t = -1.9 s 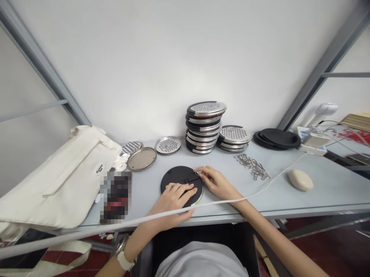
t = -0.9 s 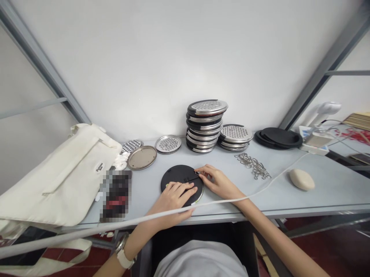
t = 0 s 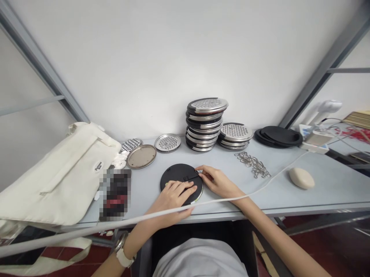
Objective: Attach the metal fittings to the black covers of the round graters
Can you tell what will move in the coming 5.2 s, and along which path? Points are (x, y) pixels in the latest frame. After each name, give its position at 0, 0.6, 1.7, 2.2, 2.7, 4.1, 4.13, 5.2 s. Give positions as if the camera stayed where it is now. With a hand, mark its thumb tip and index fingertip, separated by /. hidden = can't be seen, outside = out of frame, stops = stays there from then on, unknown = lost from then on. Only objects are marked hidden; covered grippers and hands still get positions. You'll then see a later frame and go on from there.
small metal wire fitting: (199, 172) (200, 171) (202, 169) (206, 171) (211, 185) (199, 171) stops
right hand: (201, 174)/(195, 171) (201, 174)/(196, 172) (204, 169)/(201, 171) (205, 172)/(206, 175) (213, 185)/(211, 188) (199, 174)/(195, 173) (199, 174)/(196, 173) (203, 171)/(199, 172)

